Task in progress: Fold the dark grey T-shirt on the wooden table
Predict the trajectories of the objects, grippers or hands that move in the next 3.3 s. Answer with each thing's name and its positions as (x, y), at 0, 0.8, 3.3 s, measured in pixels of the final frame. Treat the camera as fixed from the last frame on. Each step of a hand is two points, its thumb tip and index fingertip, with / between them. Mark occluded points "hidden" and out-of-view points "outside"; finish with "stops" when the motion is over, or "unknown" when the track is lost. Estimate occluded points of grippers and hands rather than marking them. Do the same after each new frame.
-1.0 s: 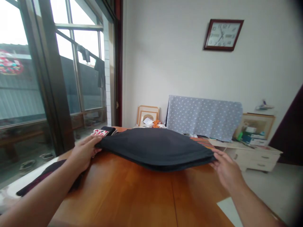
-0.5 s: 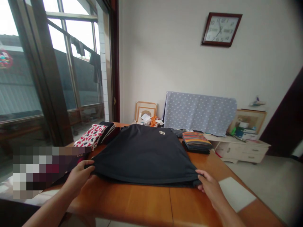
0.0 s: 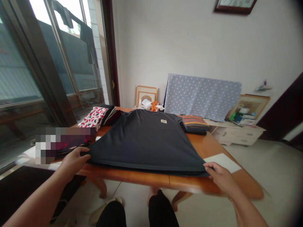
dark grey T-shirt: (148, 141) (147, 141) (148, 168)
right hand: (206, 168)/(203, 167) (209, 177)/(209, 175) (219, 217)/(212, 208)

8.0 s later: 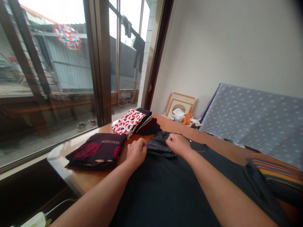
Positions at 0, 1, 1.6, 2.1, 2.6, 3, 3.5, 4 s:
dark grey T-shirt: (178, 189) (174, 187) (173, 188) (172, 188) (176, 188) (176, 187) (175, 185) (173, 182)
left hand: (144, 147)/(146, 147) (140, 144)/(140, 139) (141, 145)/(141, 140) (141, 144)/(141, 140) (145, 148)/(147, 148) (145, 150)/(148, 151) (145, 154)/(148, 151) (140, 148)/(142, 148)
right hand: (169, 143)/(170, 144) (154, 145)/(156, 132) (153, 146)/(150, 135) (151, 146)/(148, 137) (169, 148)/(172, 148) (173, 149)/(177, 156) (167, 136)/(170, 140) (167, 134)/(167, 131)

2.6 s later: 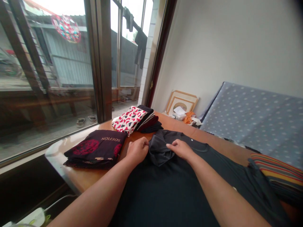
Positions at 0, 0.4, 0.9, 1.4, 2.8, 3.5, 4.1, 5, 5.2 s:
left hand: (146, 146)/(148, 147) (146, 149)/(149, 149) (146, 153)/(149, 149) (141, 146)/(143, 146) (141, 143)/(142, 141) (147, 151)/(146, 149) (149, 151)/(147, 149) unknown
right hand: (171, 147)/(173, 147) (175, 148)/(179, 155) (168, 134)/(171, 139) (169, 132)/(168, 130) (154, 154)/(155, 156) (172, 183)/(171, 169) (193, 218)/(188, 188) (187, 214)/(185, 184) (186, 213)/(185, 184)

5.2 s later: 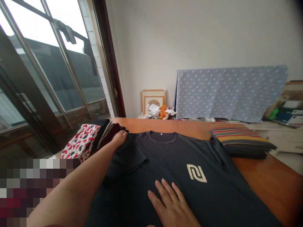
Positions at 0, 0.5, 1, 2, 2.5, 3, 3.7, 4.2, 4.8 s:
dark grey T-shirt: (160, 186) (160, 186) (160, 189) (160, 206) (160, 206) (157, 190) (158, 194) (159, 198) (159, 198)
left hand: (128, 134)/(128, 134) (128, 136)/(126, 133) (123, 136)/(125, 135) (91, 216)/(99, 200) (120, 191)/(123, 182) (173, 185)/(173, 175) stops
right hand: outside/(147, 194) outside/(148, 193) outside/(148, 195) outside/(147, 199) (195, 171)/(190, 166) (222, 153)/(225, 157) (218, 162)/(215, 160) (223, 171)/(217, 165) (238, 188)/(235, 184)

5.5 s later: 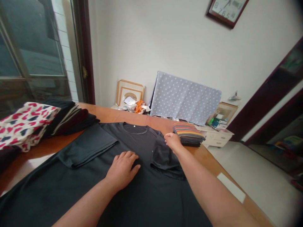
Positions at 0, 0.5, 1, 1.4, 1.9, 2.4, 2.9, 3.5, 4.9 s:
dark grey T-shirt: hidden hidden (122, 179) (123, 182) (124, 190) (124, 190) (129, 185) (133, 184) (129, 193)
left hand: (139, 165)/(139, 159) (138, 166)/(139, 160) (139, 165)/(139, 159) (139, 166)/(140, 160) (141, 168)/(140, 161) (142, 166)/(139, 161) (155, 152)/(158, 148) (154, 150)/(157, 146) outside

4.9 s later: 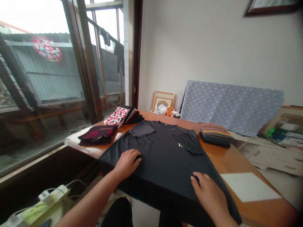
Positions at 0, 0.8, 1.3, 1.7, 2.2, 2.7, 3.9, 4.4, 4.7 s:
dark grey T-shirt: (162, 161) (162, 161) (162, 161) (162, 161) (162, 161) (161, 154) (160, 154) (161, 150) (161, 156)
left hand: (141, 160)/(142, 156) (138, 162)/(139, 158) (138, 162)/(139, 157) (138, 163)/(139, 157) (138, 137)/(138, 136) (145, 125)/(147, 120) (148, 118)/(147, 117) (149, 113)/(149, 111) (146, 118)/(145, 118)
right hand: (195, 179)/(194, 175) (197, 188)/(197, 182) (199, 192)/(197, 185) (198, 192)/(196, 186) (198, 158)/(195, 155) (192, 134)/(190, 129) unknown

